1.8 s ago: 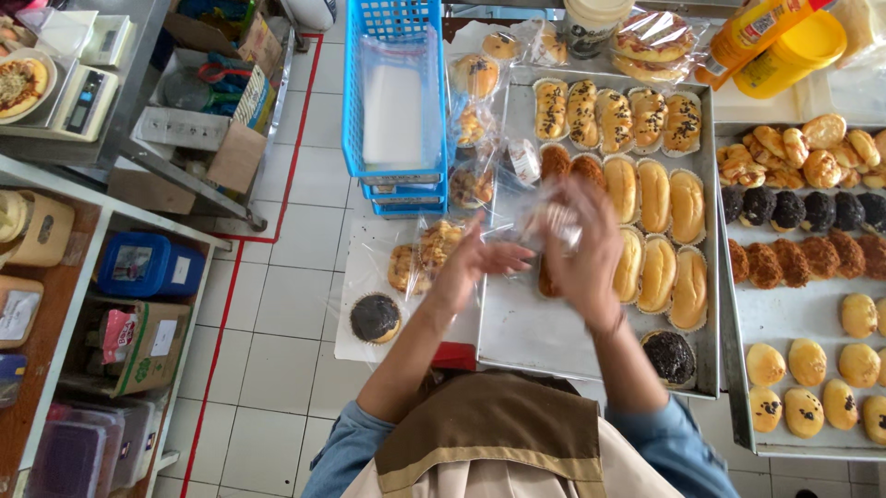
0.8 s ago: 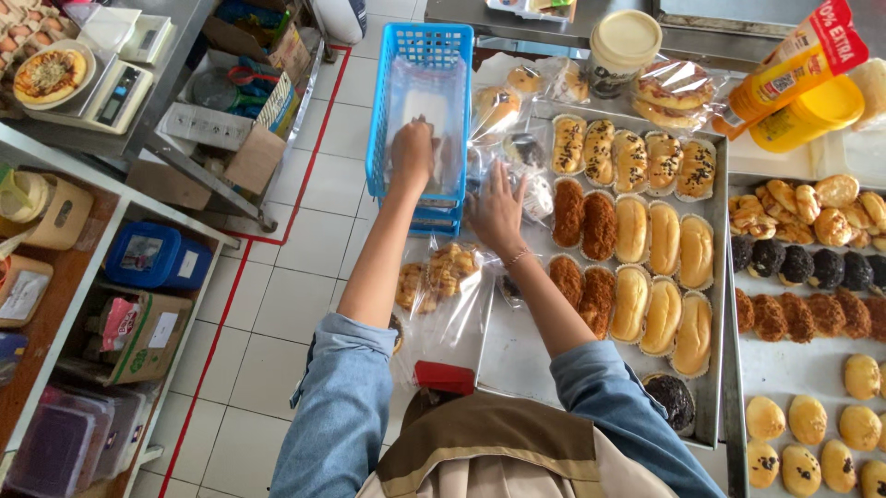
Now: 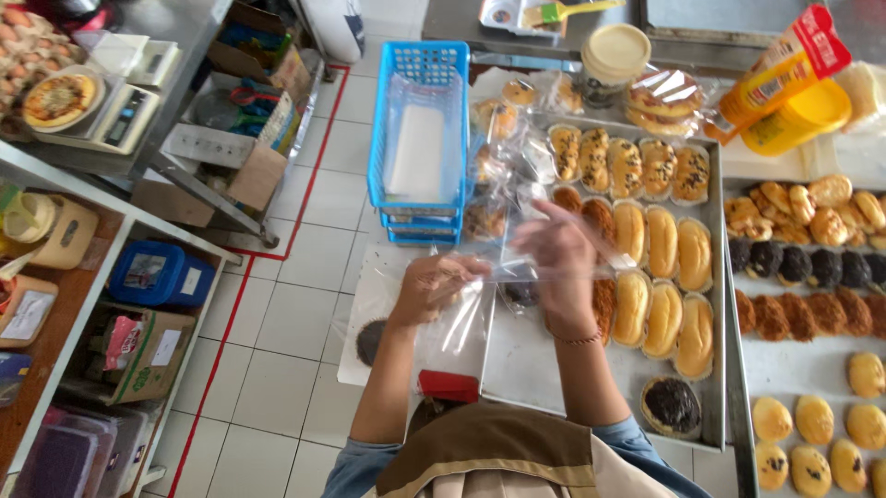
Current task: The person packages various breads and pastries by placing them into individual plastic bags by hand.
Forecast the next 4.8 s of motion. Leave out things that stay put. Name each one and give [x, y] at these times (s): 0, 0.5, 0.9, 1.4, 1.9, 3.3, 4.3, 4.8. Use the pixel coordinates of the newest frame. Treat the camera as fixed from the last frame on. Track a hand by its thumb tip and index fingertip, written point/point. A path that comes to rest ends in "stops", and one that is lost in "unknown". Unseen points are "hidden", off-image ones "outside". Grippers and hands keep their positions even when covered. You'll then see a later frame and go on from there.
chocolate-topped round bun: [671, 404] [671, 404] [671, 404] [671, 404] [671, 404] [569, 336] [556, 292] [457, 298]
clear plastic bag: [505, 263] [532, 291] [542, 299] [564, 349] [573, 352] [543, 306] [545, 269] [454, 283]
left hand: [466, 283]/[468, 278] [493, 301]/[523, 293] [532, 306]/[533, 301] [576, 360]/[584, 343] [551, 325]/[553, 321] [540, 321]/[548, 298] [549, 319]/[532, 270] [437, 296]/[454, 279]
right hand: [581, 223]/[537, 203] [570, 293]/[588, 256] [562, 318]/[569, 297] [550, 368]/[551, 345] [598, 374]/[606, 339] [556, 366]/[576, 291] [561, 328]/[637, 306] [519, 391]/[549, 340]

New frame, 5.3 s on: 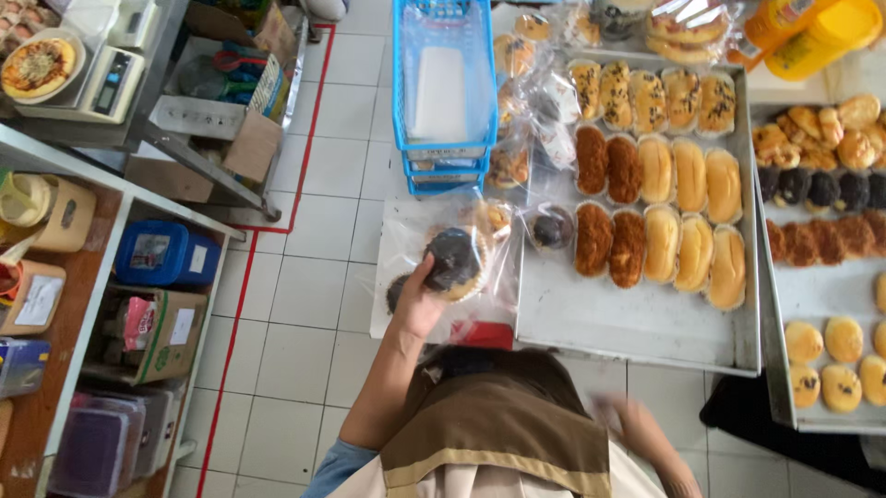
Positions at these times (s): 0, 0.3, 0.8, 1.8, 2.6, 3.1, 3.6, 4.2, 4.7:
chocolate-topped round bun: [454, 263] [493, 284] [498, 273] [517, 193] [592, 184] [575, 227] [567, 233] [559, 223] [555, 217]
clear plastic bag: [451, 263] [488, 283] [497, 283] [519, 202] [597, 198] [591, 211] [576, 202] [525, 206] [553, 212]
left hand: [428, 256]/[454, 245] [472, 275]/[485, 262] [475, 262]/[505, 264] [477, 182]/[521, 174] [581, 269]/[549, 206] [533, 236]/[547, 204] [551, 218]/[553, 202] [544, 200]/[536, 193] [593, 203]/[576, 171]
right hand: [589, 406]/[589, 381] [552, 271]/[539, 236] [548, 254]/[521, 241] [539, 209]/[543, 205] [666, 155]/[647, 155] [654, 190]/[674, 175] [555, 208]/[555, 193] [806, 151]/[792, 144] [556, 217]/[561, 223]

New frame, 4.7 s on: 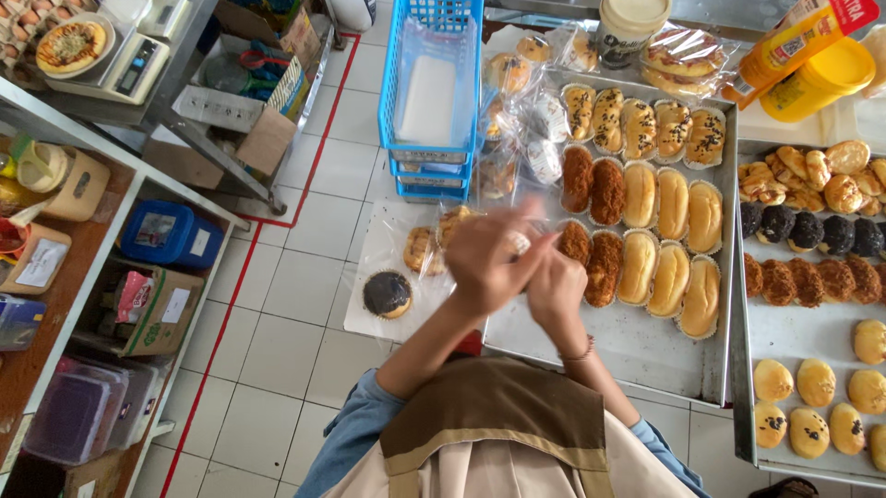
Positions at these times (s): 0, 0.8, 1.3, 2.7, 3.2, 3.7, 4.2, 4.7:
chocolate-topped round bun: [515, 246] [510, 280] [506, 252] [531, 310] [520, 297] [522, 316] stops
clear plastic bag: [515, 241] [511, 276] [507, 256] [528, 315] [519, 300] [522, 324] stops
bagged chocolate bun in paper cup: [528, 243] [528, 243] [528, 243] [528, 243] [528, 243] [528, 240] [511, 265] [516, 291]
left hand: [550, 236]/[532, 204] [465, 251]/[474, 256] [461, 262]/[465, 280] [541, 308]/[520, 285] [515, 296]/[505, 282] [475, 270]/[452, 226] [520, 296]/[507, 223] [490, 271]/[506, 244]
right hand: [523, 246]/[530, 252] [551, 282]/[531, 278] [556, 291]/[529, 294] [533, 350]/[537, 336] [525, 322]/[530, 316] [538, 226]/[536, 221] [541, 225]/[553, 211] [552, 258]/[549, 265]

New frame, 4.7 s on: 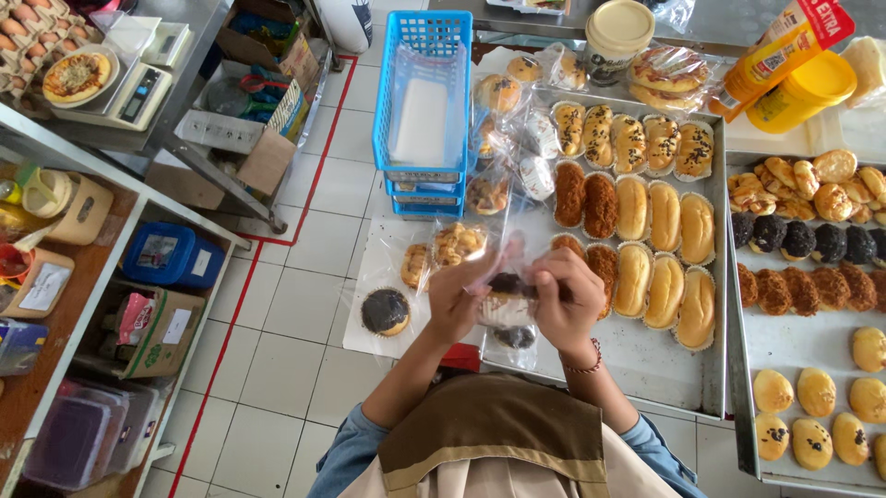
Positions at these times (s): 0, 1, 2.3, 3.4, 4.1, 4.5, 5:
bagged chocolate bun in paper cup: [507, 300] [509, 289] [487, 249] [524, 268] [488, 240] [491, 251] [551, 290]
left hand: [481, 282]/[496, 254] [499, 268]/[504, 241] [497, 238]/[493, 241] [471, 231]/[484, 245] [439, 273]/[455, 272] [442, 269]/[447, 238] [519, 244]/[548, 263]
right hand: [540, 267]/[538, 274] [521, 236]/[519, 228] [494, 303]/[507, 265] [564, 234]/[557, 239] [539, 262]/[536, 278] [548, 263]/[553, 293] [568, 333]/[583, 298]

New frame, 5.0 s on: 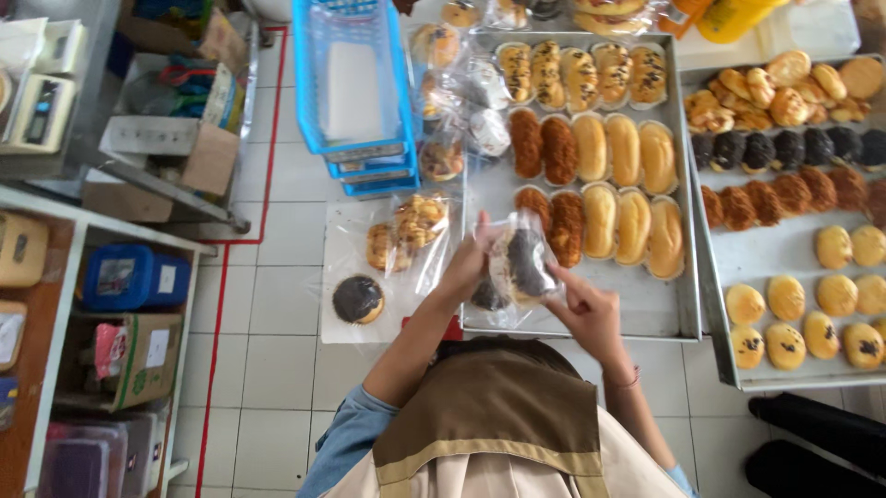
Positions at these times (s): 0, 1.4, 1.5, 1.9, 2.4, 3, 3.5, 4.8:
bagged chocolate bun in paper cup: [487, 133] [485, 140] [484, 138] [460, 225] [481, 262] [453, 283] [464, 274] [471, 271]
bagged chocolate bun in paper cup: [522, 263] [532, 310] stops
left hand: [484, 220]/[517, 234] [418, 274]/[405, 262] [446, 257]/[411, 231] [485, 219]/[484, 203] [440, 248]/[485, 229] [420, 241]/[450, 217] [462, 246]/[462, 214] [471, 248]/[470, 216]
right hand: [546, 303]/[556, 265] [502, 106]/[505, 109] [504, 101]/[509, 110] [481, 215]/[481, 201] [512, 227]/[509, 224] [518, 231]/[523, 222] [471, 202]/[475, 196] [492, 200]/[488, 200]

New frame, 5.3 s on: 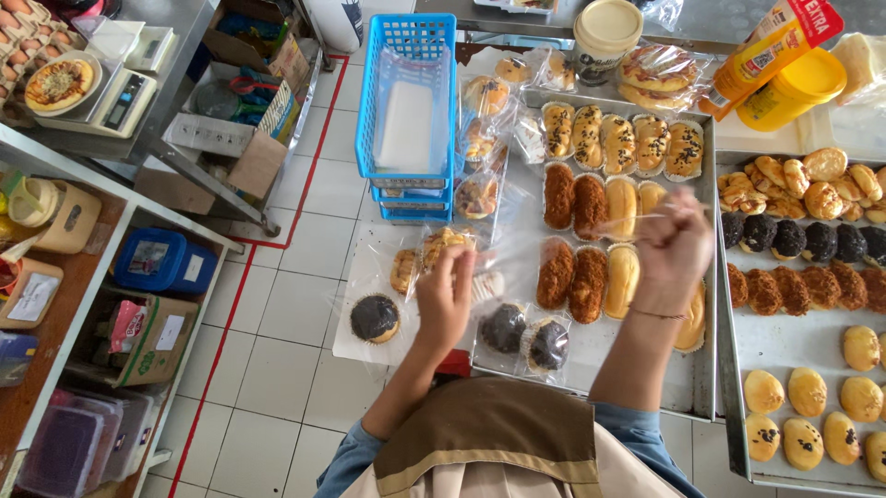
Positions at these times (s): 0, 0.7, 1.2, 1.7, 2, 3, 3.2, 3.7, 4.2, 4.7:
bagged chocolate bun in paper cup: [527, 134] [527, 134] [527, 134] [527, 134] [527, 134] [527, 134] [527, 134] [527, 134] [530, 115] [506, 191]
bagged chocolate bun in paper cup: [485, 286] [465, 277] [488, 302] [511, 257] [485, 227] [577, 299] [606, 325] [592, 329] [596, 338] [596, 338]
left hand: [472, 257]/[473, 251] [493, 272]/[463, 252] [446, 257]/[481, 249] [455, 233]/[470, 244] [437, 249]/[454, 239] [545, 270]/[540, 252] [580, 273]/[596, 303] [579, 322]/[568, 285] [493, 275]/[491, 264] [513, 234]/[477, 145]
right hand: [674, 194]/[681, 205] [495, 275]/[493, 276] [549, 269]/[519, 267] [560, 239]/[546, 250] [537, 245]/[530, 261] [571, 348]/[586, 283] [591, 367]/[613, 328] [583, 366]/[591, 333] [519, 129]/[538, 97] [537, 149]/[532, 149]

